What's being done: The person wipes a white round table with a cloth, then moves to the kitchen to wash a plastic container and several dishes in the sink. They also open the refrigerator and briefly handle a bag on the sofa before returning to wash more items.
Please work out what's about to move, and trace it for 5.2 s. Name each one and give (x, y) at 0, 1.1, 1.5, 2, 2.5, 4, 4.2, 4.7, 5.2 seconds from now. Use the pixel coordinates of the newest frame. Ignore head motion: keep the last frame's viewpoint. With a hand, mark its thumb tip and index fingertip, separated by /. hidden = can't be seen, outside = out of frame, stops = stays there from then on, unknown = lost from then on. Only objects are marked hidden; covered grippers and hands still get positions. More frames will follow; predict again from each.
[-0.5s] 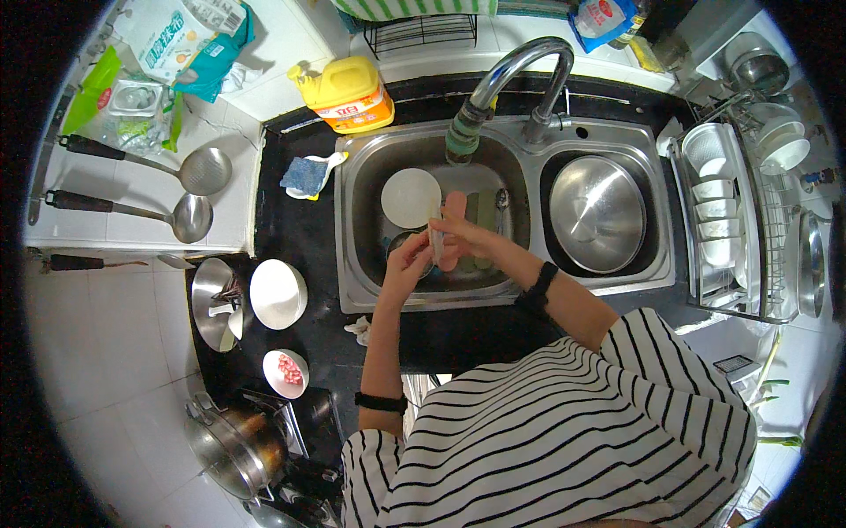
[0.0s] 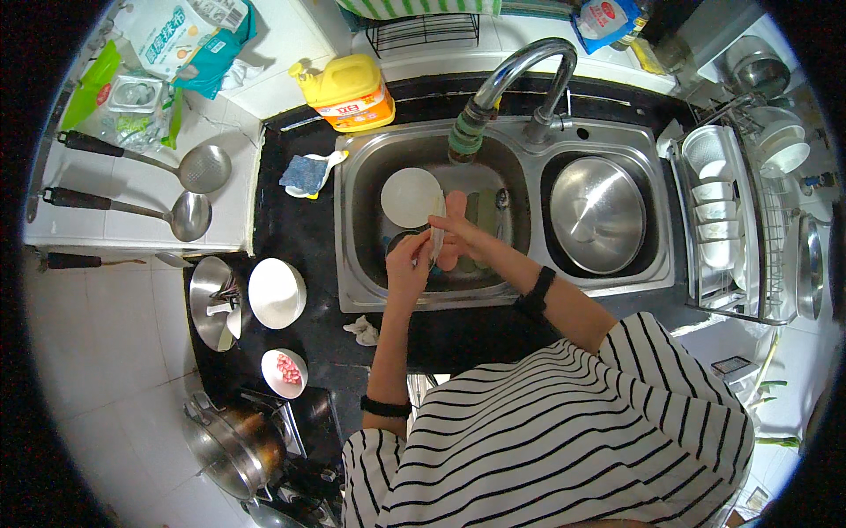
clear round plastic lid with blue tab: (435, 244) (464, 199) (432, 200) (405, 196) (410, 199) (410, 199) (410, 199) (411, 201) (411, 212)
blue scouring cloth: (305, 174) (305, 174) (305, 174) (316, 161) (315, 117) (395, 181) (447, 199) (381, 228) (383, 230)
left hand: (429, 243)/(427, 232) (375, 207)/(379, 208) (372, 182)/(358, 172) (322, 165)/(316, 159) (304, 115)/(316, 103) (393, 165)/(402, 162) (435, 185)/(447, 188) (378, 220)/(387, 217) (378, 216)/(383, 218)
right hand: (430, 219)/(433, 214) (480, 176)/(451, 184) (437, 177)/(433, 189) (379, 196)/(378, 169) (324, 88)/(299, 70) (403, 152)/(391, 160) (443, 171)/(432, 183) (415, 211)/(420, 190) (401, 241)/(401, 207)

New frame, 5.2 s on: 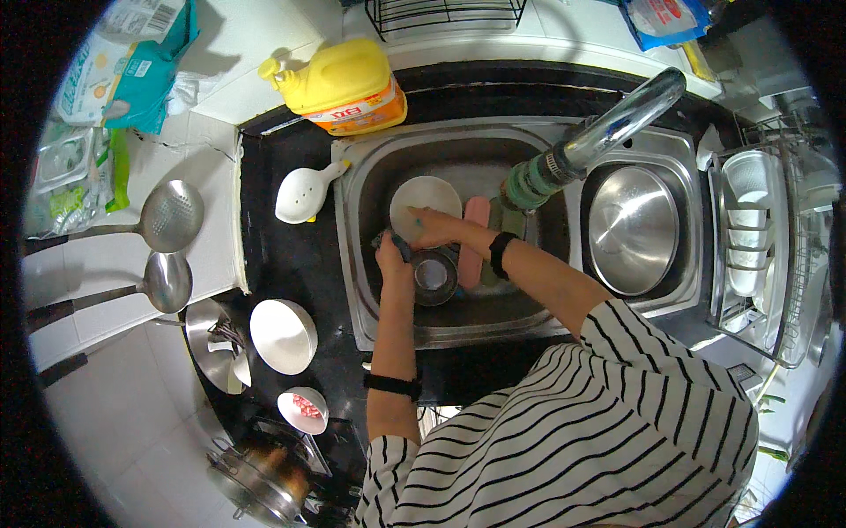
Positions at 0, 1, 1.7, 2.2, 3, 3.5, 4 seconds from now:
clear round plastic lid with blue tab: (423, 218) (473, 239) (486, 261) (498, 280) (531, 296) (537, 301) (547, 324)
blue scouring cloth: (394, 244) (494, 287) (475, 306) (512, 320) (516, 331) (523, 326) (508, 335)
left hand: (387, 227)/(392, 226) (508, 273)/(484, 251) (469, 267)/(480, 252) (492, 297)/(498, 280) (494, 305)/(491, 273) (501, 303)/(509, 277) (506, 311)/(508, 280)
right hand: (414, 251)/(410, 209) (470, 195)/(453, 206) (493, 206)/(467, 210) (473, 219)/(459, 232) (515, 243)/(500, 251) (526, 241)/(496, 246) (533, 263)/(516, 262)

